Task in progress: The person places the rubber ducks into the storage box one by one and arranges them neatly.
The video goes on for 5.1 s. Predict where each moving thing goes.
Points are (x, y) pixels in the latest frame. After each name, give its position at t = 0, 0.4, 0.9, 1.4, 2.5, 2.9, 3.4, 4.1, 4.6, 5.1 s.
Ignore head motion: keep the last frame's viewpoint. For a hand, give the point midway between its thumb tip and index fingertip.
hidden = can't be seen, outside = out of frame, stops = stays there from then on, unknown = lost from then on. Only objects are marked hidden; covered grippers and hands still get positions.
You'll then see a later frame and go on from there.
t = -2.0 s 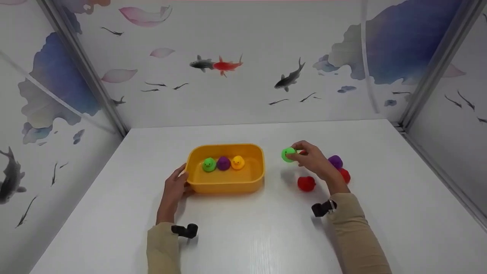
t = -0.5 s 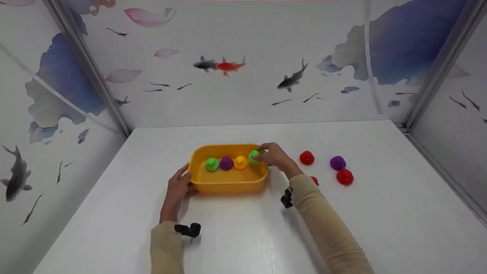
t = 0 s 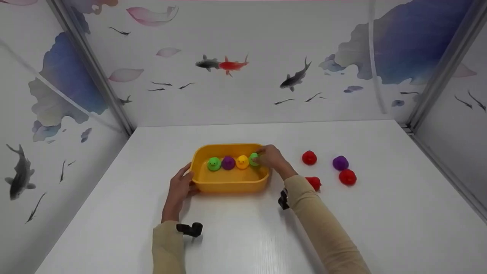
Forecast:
right hand: (258, 157) (258, 159) (259, 160) (260, 155) (313, 140) (327, 139) (329, 141) (316, 149) (315, 153) (314, 154)

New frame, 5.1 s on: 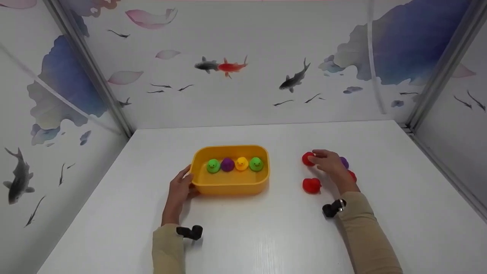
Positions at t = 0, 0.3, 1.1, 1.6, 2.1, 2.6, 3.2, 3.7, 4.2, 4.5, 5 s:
red rubber duck: (309, 159) (309, 158) (307, 152) (297, 147) (279, 141) (263, 142) (234, 150) (224, 158) (212, 169) (211, 174) (210, 177)
right hand: (314, 155) (314, 155) (311, 150) (301, 143) (282, 140) (265, 139) (237, 149) (227, 156) (215, 168) (214, 172) (213, 175)

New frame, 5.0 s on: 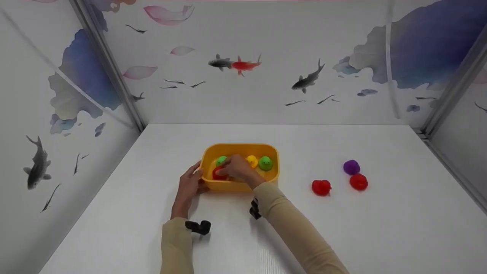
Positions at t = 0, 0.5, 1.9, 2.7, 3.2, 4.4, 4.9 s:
right hand: (222, 172) (221, 173) (277, 159) (342, 138) (353, 144) (355, 161) (355, 164)

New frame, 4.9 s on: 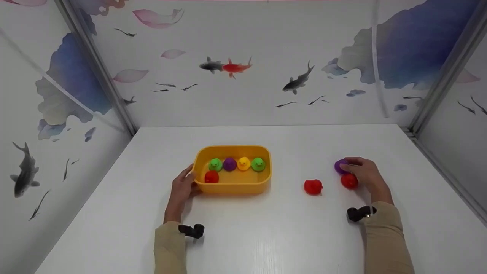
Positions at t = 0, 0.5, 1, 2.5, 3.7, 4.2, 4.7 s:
purple rubber duck: (342, 167) (342, 166) (341, 154) (282, 144) (241, 153) (231, 165) (229, 174)
right hand: (345, 163) (345, 163) (344, 152) (285, 144) (242, 152) (235, 166) (230, 173)

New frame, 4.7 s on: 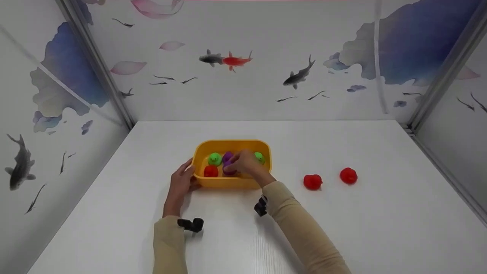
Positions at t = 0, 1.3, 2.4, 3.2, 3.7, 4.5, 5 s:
red rubber duck: (312, 182) (312, 182) (312, 182) (312, 181) (308, 181) (293, 153) (280, 148)
right hand: (230, 168) (246, 154) (315, 159) (317, 178) (312, 178) (297, 151) (282, 145)

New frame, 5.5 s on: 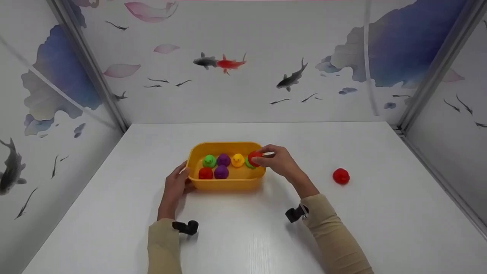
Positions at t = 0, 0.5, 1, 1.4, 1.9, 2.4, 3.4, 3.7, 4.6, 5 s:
red rubber duck: (255, 158) (241, 159) (236, 167) (236, 172) stops
red rubber duck: (341, 177) (341, 177) (341, 177) (341, 177) (341, 177) (341, 177) (341, 177) (341, 177) (341, 176) (338, 167)
right hand: (258, 157) (243, 159) (237, 167) (238, 168) (237, 170) (254, 160) (339, 145) (346, 153) (344, 175) (339, 167)

